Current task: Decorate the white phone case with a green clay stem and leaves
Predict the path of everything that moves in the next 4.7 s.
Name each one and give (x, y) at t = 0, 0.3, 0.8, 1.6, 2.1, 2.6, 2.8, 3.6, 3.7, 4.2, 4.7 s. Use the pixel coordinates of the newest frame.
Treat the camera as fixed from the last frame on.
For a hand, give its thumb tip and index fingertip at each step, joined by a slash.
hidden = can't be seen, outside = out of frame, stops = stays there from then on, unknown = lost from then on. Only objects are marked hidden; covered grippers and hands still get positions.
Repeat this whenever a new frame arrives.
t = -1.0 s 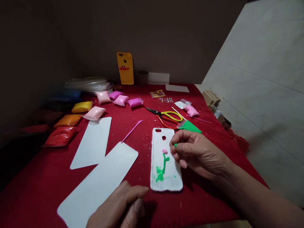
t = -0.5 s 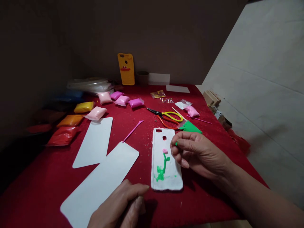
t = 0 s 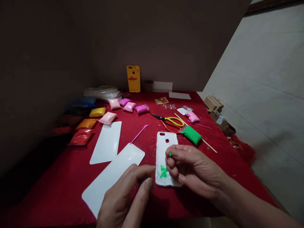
small green clay piece: (171, 155) (159, 165) (152, 170) (144, 177) (141, 180) (132, 180) (123, 191) (120, 184) (119, 183) (118, 179) (118, 179)
left hand: (152, 179)/(160, 172) (153, 173)/(159, 166) (143, 174)/(151, 167) (133, 182)/(141, 177) (129, 185)/(137, 179) (120, 186)/(126, 181) (113, 172)/(117, 170) (103, 192)/(104, 178) (103, 193)/(104, 178) (82, 195)/(84, 195) (140, 135)/(138, 131)
right hand: (168, 152)/(169, 157) (158, 159)/(159, 166) (150, 164)/(152, 173) (139, 173)/(143, 180) (136, 176)/(139, 181) (128, 182)/(131, 190) (121, 190)/(122, 189) (116, 181)/(109, 184) (117, 180)/(106, 183) (124, 195)/(113, 194) (128, 197)/(119, 195)

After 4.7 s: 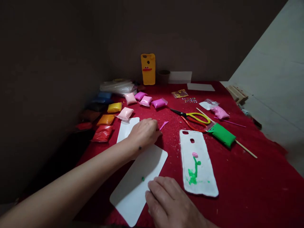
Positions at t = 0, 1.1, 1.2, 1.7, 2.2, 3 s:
pink plastic sculpting tool: (161, 129) (123, 159) (115, 174) (121, 186) (117, 187) (132, 189)
left hand: (159, 132)/(156, 127) (115, 164)/(113, 168) (108, 186)/(108, 185) (114, 204)/(119, 190) (108, 207)/(114, 192) (113, 214)/(129, 193)
right hand: (156, 200)/(146, 197) (156, 211)/(145, 197) (157, 212)/(145, 196) (149, 183)/(143, 188) (146, 182)/(145, 186) (156, 199)/(145, 191)

